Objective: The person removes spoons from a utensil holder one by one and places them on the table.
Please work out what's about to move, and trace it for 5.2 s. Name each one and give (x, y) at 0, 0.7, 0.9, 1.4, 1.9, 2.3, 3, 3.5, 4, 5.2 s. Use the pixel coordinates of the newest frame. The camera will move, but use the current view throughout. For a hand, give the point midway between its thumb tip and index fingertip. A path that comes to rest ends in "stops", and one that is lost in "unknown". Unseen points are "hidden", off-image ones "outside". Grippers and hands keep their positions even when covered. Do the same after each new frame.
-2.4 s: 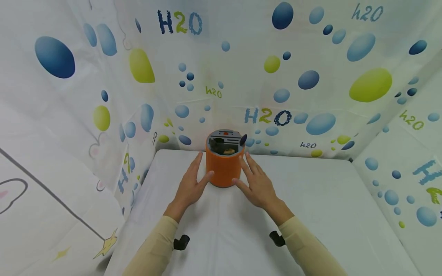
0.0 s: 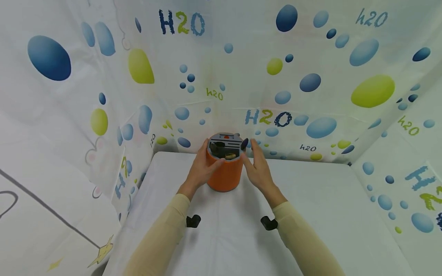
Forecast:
right hand: (241, 145) (238, 140) (237, 139) (237, 140) (237, 140) (237, 139) (236, 138) (238, 138) (239, 137) (242, 134)

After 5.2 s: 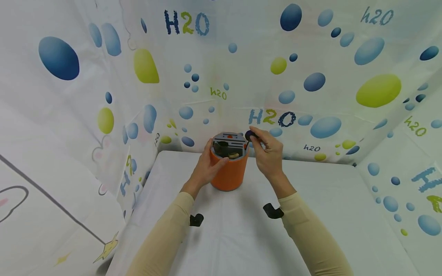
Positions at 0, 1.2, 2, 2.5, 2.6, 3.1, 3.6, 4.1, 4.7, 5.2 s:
long purple spoon: (249, 137) (254, 132) (255, 135) (254, 155) (251, 162) (245, 183) (244, 197) (243, 201) (244, 208) (244, 213)
right hand: (245, 132) (252, 125) (256, 126) (257, 140) (253, 145) (243, 161) (240, 172) (238, 177) (239, 183) (239, 187)

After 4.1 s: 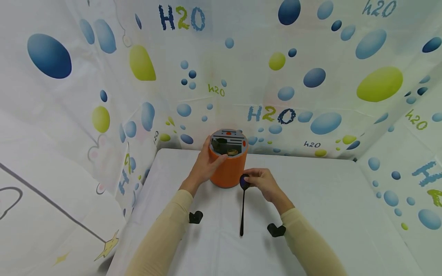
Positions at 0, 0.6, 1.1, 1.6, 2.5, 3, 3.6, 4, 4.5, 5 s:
long purple spoon: (243, 200) (245, 207) (245, 212) (244, 215) (244, 219) stops
right hand: (238, 176) (239, 182) (239, 186) (238, 189) (236, 194) (236, 195) (237, 196) (238, 197) stops

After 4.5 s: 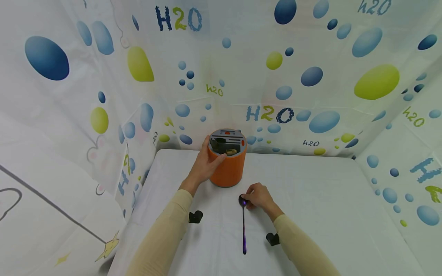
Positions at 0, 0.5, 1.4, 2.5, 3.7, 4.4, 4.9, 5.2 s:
right hand: (239, 197) (240, 197) (241, 197) (240, 190) (236, 179) (236, 176) stops

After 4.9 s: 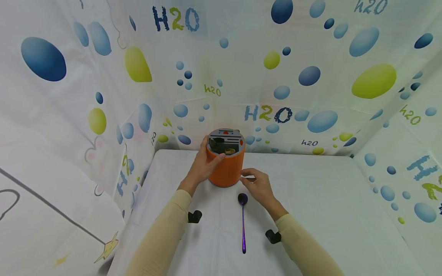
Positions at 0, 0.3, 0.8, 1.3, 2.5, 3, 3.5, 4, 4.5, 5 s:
right hand: (235, 176) (235, 174) (235, 173) (235, 170) (233, 158) (232, 153) (230, 149) (226, 148) (223, 149) (221, 151)

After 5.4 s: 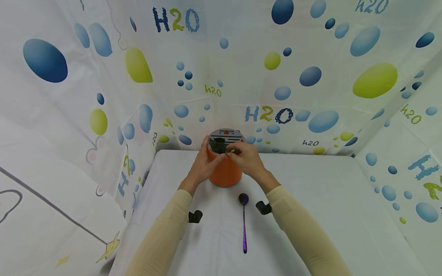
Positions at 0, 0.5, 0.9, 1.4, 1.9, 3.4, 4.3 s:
small gold spoon: (230, 151) (230, 150) (230, 149) (230, 149) (233, 146) (236, 140) (236, 137)
right hand: (221, 152) (221, 151) (222, 150) (222, 149) (226, 144) (230, 138) (233, 135)

